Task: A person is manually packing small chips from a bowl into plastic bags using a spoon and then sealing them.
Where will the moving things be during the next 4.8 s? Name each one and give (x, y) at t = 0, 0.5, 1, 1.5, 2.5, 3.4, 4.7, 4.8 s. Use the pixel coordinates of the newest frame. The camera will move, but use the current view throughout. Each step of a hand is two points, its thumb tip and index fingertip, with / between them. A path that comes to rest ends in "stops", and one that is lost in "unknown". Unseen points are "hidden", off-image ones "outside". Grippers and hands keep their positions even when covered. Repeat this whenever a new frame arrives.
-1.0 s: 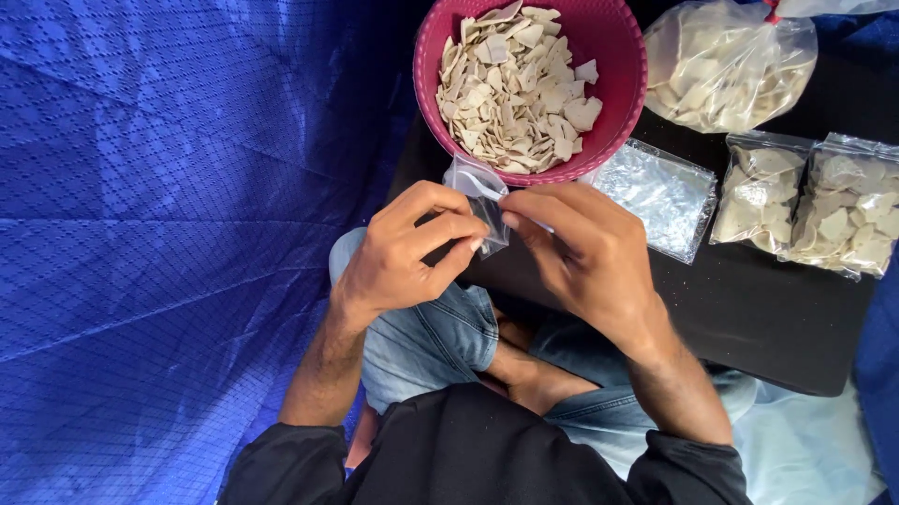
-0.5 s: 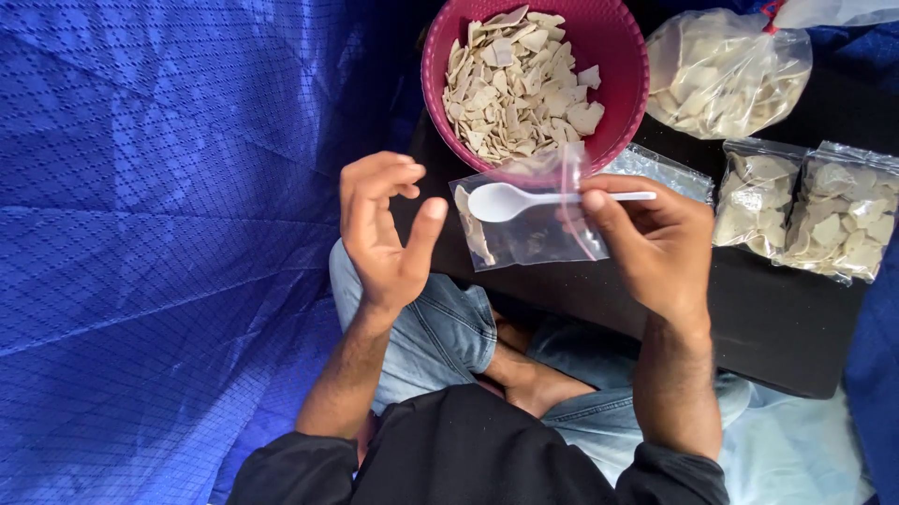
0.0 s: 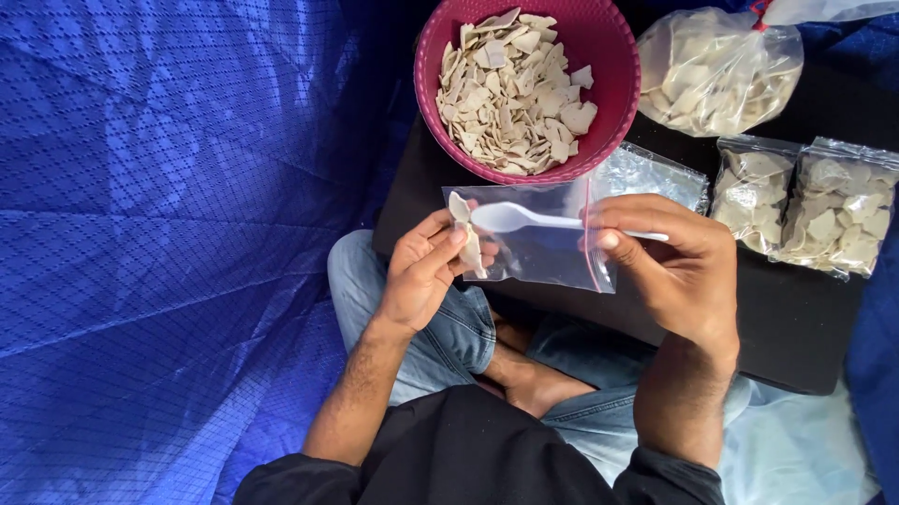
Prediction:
white plastic spoon: (556, 222) (550, 246) (528, 252) (673, 125) (612, 114) (535, 235) (576, 98) (573, 102)
small clear zip bag: (528, 236) (524, 250) (510, 254) (472, 225) (477, 193) (505, 232) (452, 202) (452, 200)
left hand: (459, 235)/(475, 206) (449, 229)/(477, 207) (554, 318)/(499, 191) (510, 270)/(469, 166) (519, 225)/(470, 128) (545, 265)/(524, 168) (499, 271)/(460, 199) (501, 273)/(461, 198)
right hand: (597, 241)/(596, 222) (580, 267)/(575, 250) (534, 264)/(526, 245) (721, 128)/(712, 118) (650, 117)/(640, 110) (555, 257)/(552, 238) (603, 96)/(600, 96) (607, 100)/(599, 97)

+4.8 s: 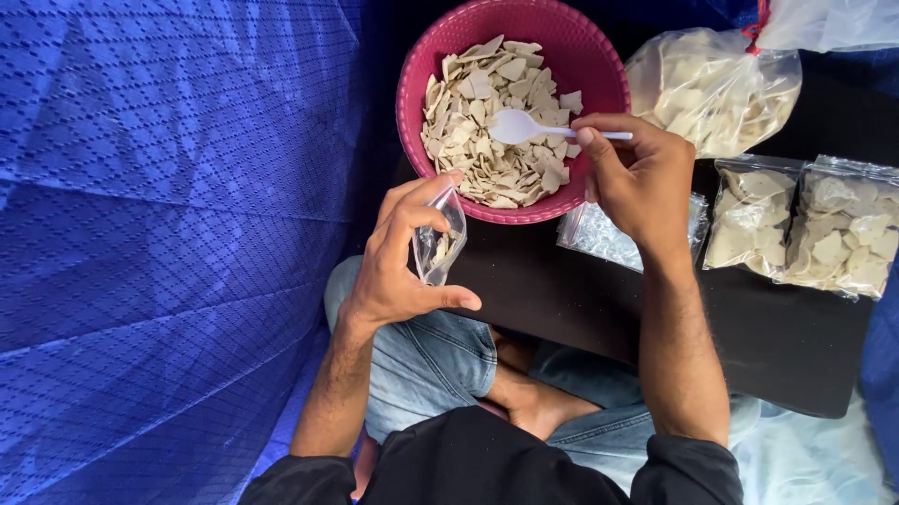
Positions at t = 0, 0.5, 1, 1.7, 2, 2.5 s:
white plastic spoon: (556, 130) (546, 156) (564, 156) (555, 253) (666, 202) (619, 261)
small clear zip bag: (438, 236) (440, 237) (445, 230) (471, 245) (489, 281) (560, 280)
left hand: (490, 306)/(448, 233) (452, 316)/(447, 225) (489, 268)/(453, 251) (504, 273)/(484, 260) (494, 279)/(479, 267) (523, 325)/(494, 202)
right hand: (589, 128)/(582, 124) (567, 159)/(556, 153) (609, 152)/(598, 147) (583, 279)/(586, 260) (730, 270)/(715, 234) (608, 290)/(613, 291)

